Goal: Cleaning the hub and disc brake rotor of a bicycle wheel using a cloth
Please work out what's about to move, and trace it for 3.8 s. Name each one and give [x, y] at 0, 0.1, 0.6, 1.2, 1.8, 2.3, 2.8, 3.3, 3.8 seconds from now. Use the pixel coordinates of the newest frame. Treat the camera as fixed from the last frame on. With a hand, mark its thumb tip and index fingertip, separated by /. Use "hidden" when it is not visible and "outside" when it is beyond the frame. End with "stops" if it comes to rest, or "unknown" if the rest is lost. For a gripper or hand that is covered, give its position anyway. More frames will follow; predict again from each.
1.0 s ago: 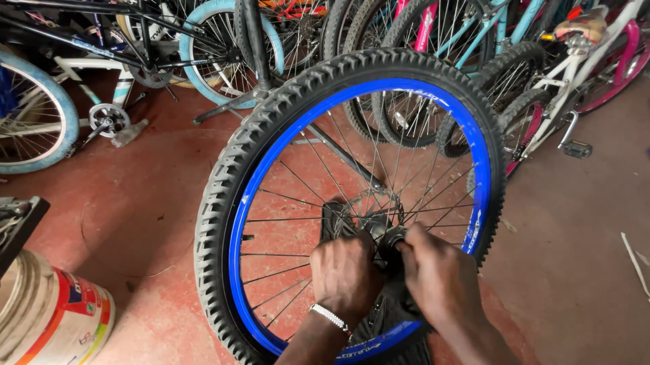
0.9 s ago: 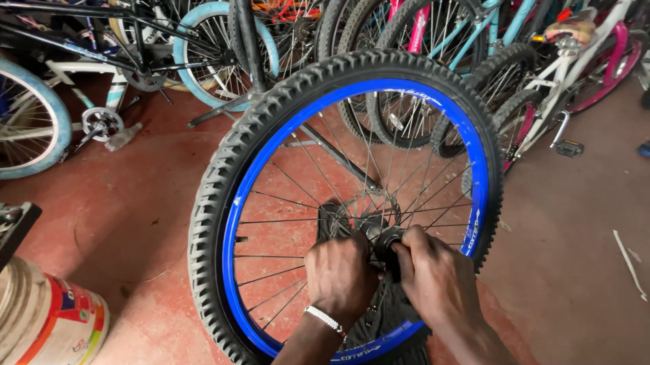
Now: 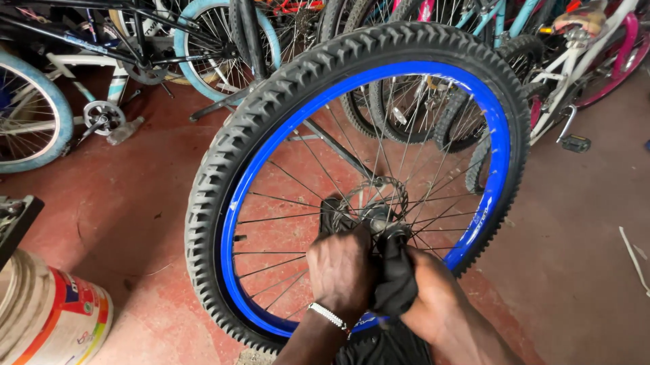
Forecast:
bicycle wheel with blue rim: [364, 201] [362, 197] [362, 206] [364, 220] [361, 234] [365, 237] [351, 237] [355, 233] [353, 226]
black cleaning cloth: [394, 279] [396, 281] [438, 263] [405, 234] [386, 246] [394, 231] [381, 238] [458, 229] [458, 241]
left hand: [363, 249]/[356, 250] [361, 250]/[355, 248] [382, 257]/[357, 250] [383, 257]/[357, 251] [373, 259]/[355, 260] [382, 258]/[361, 256] [375, 256]/[356, 262] [391, 263]/[361, 261] [388, 260]/[359, 254]
right hand: [396, 252]/[385, 252] [397, 251]/[392, 255] [453, 235]/[429, 234] [408, 249]/[400, 233] [400, 256]/[398, 239] [412, 271]/[401, 232] [406, 263]/[399, 238] [489, 201]/[469, 193] [504, 213]/[486, 210]

